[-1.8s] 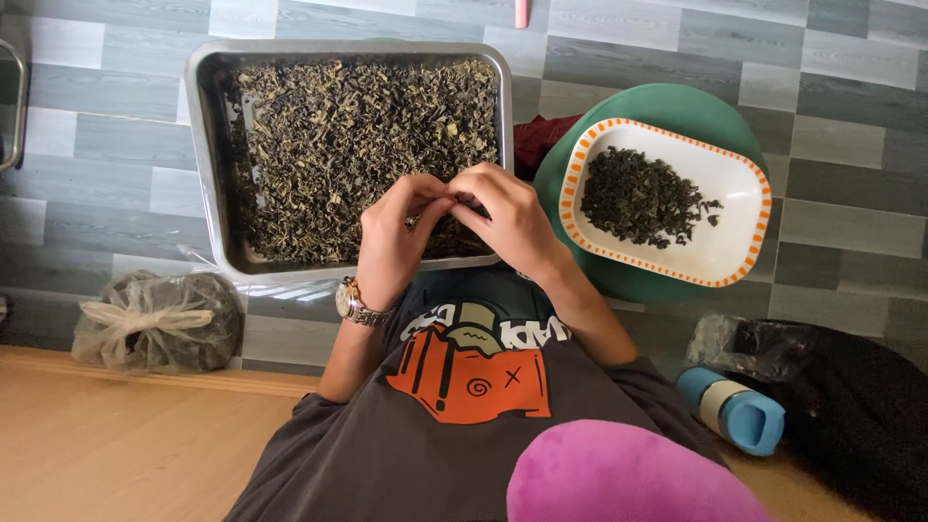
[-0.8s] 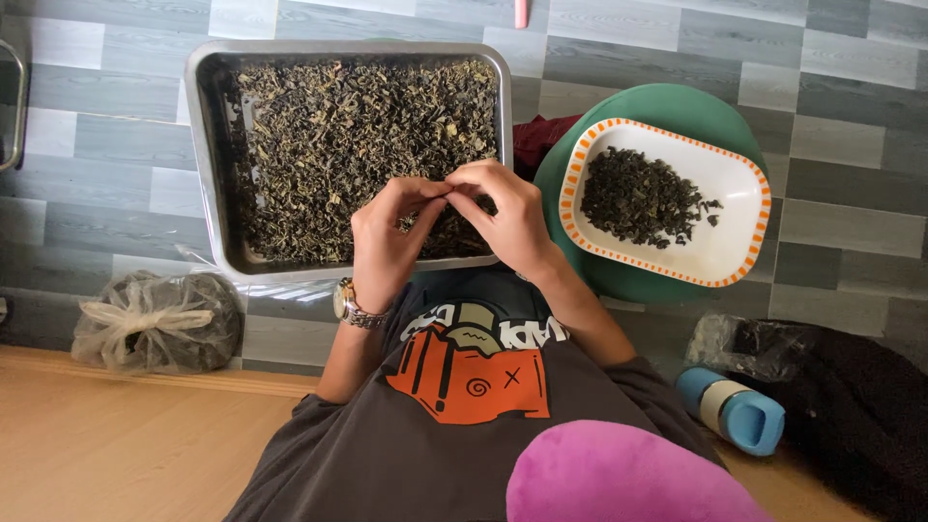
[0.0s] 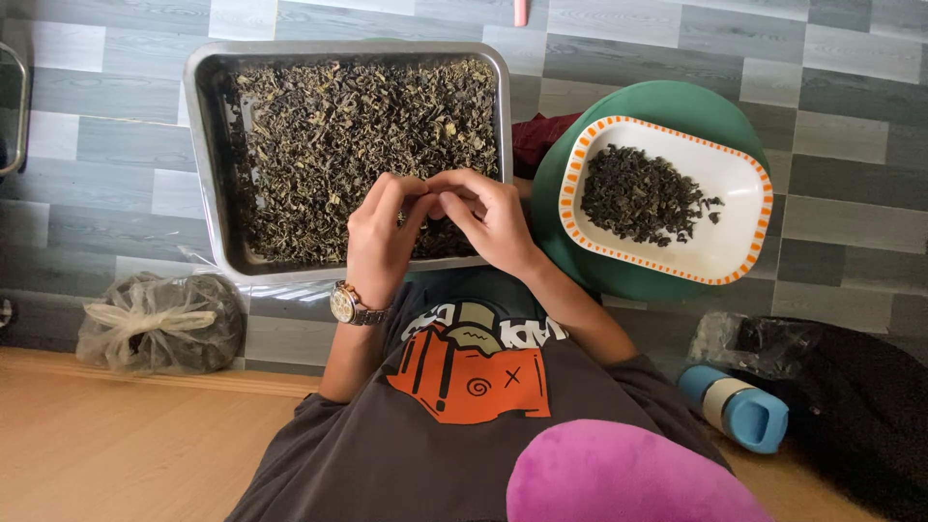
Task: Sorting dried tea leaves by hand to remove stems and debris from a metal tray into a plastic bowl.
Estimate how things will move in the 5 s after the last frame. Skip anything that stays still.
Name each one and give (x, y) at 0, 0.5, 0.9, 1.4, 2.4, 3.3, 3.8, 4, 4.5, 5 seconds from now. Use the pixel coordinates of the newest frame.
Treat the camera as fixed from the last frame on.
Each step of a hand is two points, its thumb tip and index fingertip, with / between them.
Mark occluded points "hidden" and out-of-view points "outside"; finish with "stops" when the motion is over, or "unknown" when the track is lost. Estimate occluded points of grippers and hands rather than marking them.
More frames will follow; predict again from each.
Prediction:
left hand: (436, 195)/(426, 189) (437, 202)/(440, 197) (430, 203)/(436, 193) (446, 206)/(428, 183) (453, 245)/(433, 212) (397, 197)/(393, 196) (427, 213)/(410, 193) (421, 212)/(405, 193) (425, 207)/(407, 192) (425, 201)/(412, 190)
right hand: (443, 193)/(426, 183) (437, 198)/(431, 189) (440, 195)/(421, 196) (440, 192)/(411, 203) (653, 144)/(630, 187) (721, 153)/(700, 157) (541, 159)/(532, 159) (462, 148)/(452, 142) (454, 157)/(453, 156) (473, 150)/(466, 149)

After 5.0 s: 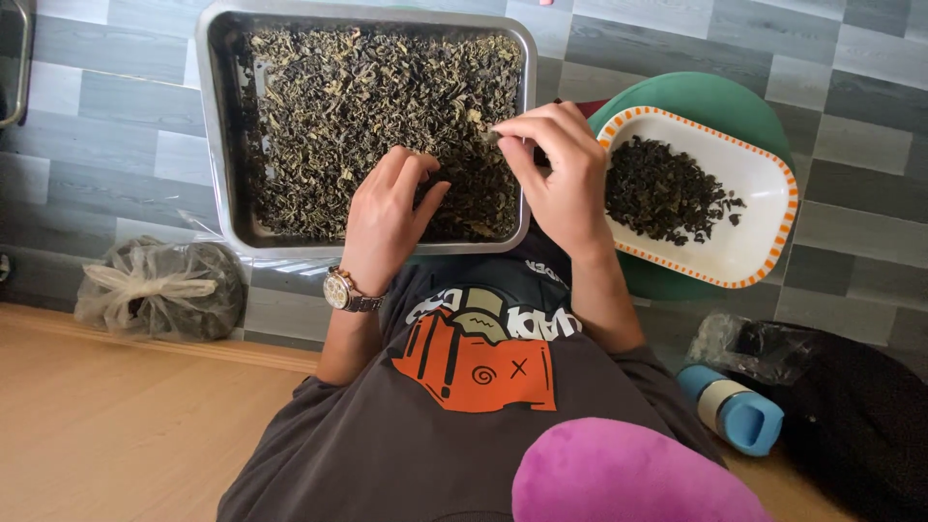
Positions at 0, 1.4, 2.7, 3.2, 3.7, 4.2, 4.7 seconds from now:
curled dried tea leaf: hidden hidden hidden hidden (375, 69) (371, 49) (489, 75)
left hand: (445, 182)/(432, 170) (362, 193)/(411, 166) (357, 82)/(364, 84) (358, 88)/(370, 88) (376, 68)/(376, 64) (351, 43)/(376, 41) (488, 103)/(502, 73)
right hand: (502, 132)/(495, 130) (718, 178)/(711, 174) (668, 173)/(662, 172) (647, 177)/(642, 177) (630, 182)/(625, 181) (627, 183)/(622, 182) (622, 181)/(618, 182)

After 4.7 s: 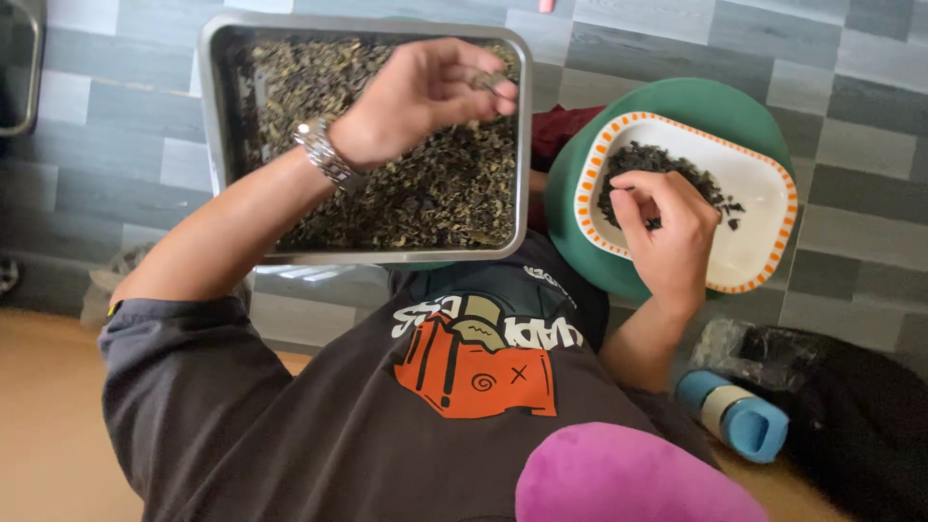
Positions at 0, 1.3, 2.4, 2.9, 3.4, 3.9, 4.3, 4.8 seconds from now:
curled dried tea leaf: (487, 81) (705, 181) hidden hidden hidden hidden hidden hidden
left hand: (486, 110)/(500, 79) (673, 162)/(689, 161) (619, 192)/(650, 187) (399, 185)/(369, 205) (425, 63)/(427, 52) (394, 81)/(416, 80) (420, 87)/(415, 91) (412, 76)/(428, 78)
right hand: (620, 186)/(617, 187) (720, 184)/(725, 186) (770, 203)/(753, 206) (755, 197)/(740, 202) (741, 198)/(725, 199) (736, 195)/(722, 196) stops

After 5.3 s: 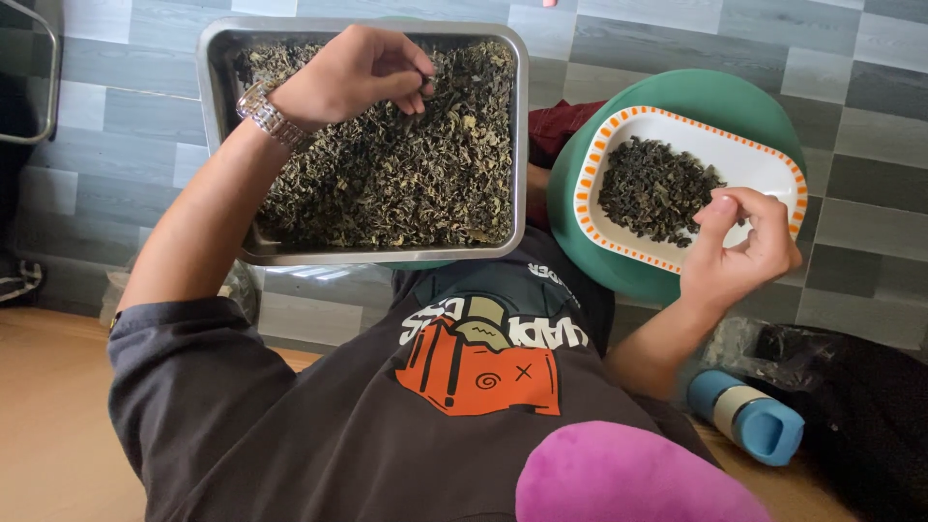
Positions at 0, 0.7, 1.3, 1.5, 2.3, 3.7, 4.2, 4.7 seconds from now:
left hand: (423, 85)/(430, 82) (528, 150)/(546, 150) (676, 216)/(683, 225) (680, 213)/(679, 216) (484, 136)/(494, 136) (433, 187)/(420, 178) (287, 495)/(306, 483) (328, 493)/(332, 476)
right hand: (731, 195)/(720, 195) (726, 196)/(713, 197) (781, 218)/(764, 224) (781, 227)/(764, 227) (541, 220)/(546, 222) (641, 494)/outside (707, 483)/(698, 492) (624, 320)/(624, 326)

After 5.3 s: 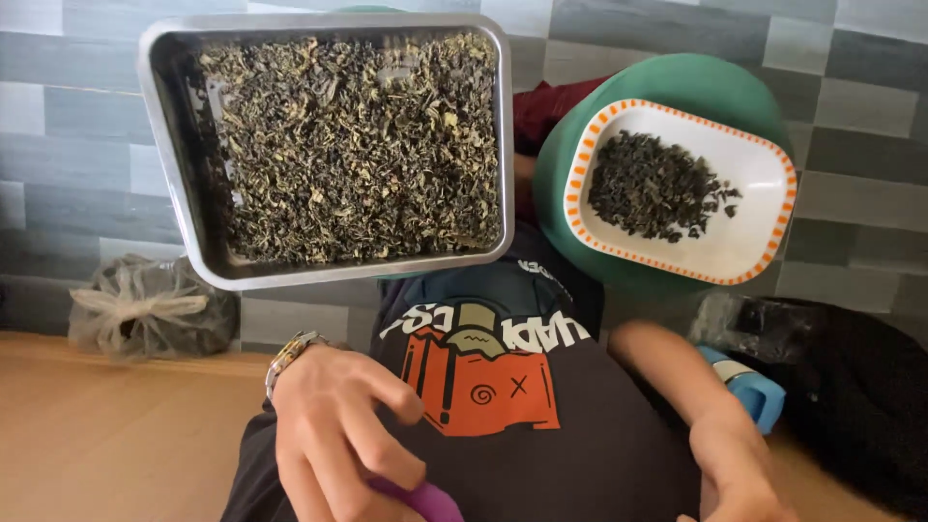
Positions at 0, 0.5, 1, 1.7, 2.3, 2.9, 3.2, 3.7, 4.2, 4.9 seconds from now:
dried tea leaf with stem: hidden hidden hidden hidden hidden (412, 185) (412, 189) (413, 186) (414, 189) (432, 182)
left hand: (358, 520)/(355, 504) outside (446, 317)/(443, 328) (419, 196)/(414, 174) (418, 200)/(410, 180) (406, 192)/(402, 173) (405, 198)/(405, 185) (403, 197)/(402, 186) (400, 195)/(394, 183) (400, 197)/(393, 186)
right hand: (699, 468)/(695, 459) outside (462, 206)/(463, 186) (444, 183)/(433, 157) (437, 188)/(423, 173) (422, 182)/(416, 172) (420, 188)/(416, 181) (423, 183)/(419, 174) (431, 178)/(426, 171) (435, 181)/(436, 176)

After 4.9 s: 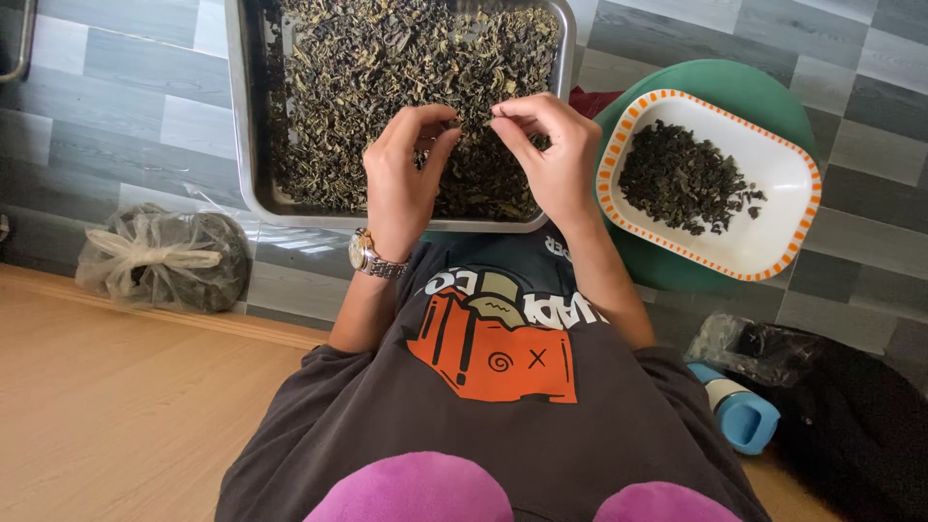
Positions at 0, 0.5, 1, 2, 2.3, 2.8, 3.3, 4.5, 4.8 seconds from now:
dried tea leaf clump: hidden hidden hidden hidden hidden (466, 93) (456, 110) (466, 110) (464, 103)
left hand: (456, 129)/(452, 117) (455, 125)/(449, 116) (445, 126)/(429, 132) (416, 154)/(399, 157) (426, 152)/(403, 153) (432, 138)/(426, 121) (441, 132)/(444, 107) (447, 127)/(449, 120) (433, 128)/(425, 117)
right hand: (493, 117)/(496, 110) (488, 126)/(481, 126) (633, 136)/(630, 135) (454, 116)/(476, 77) (455, 114)/(464, 93) (456, 104)/(458, 87) (453, 124)/(447, 107) (456, 123)/(448, 117) (457, 124)/(458, 87)

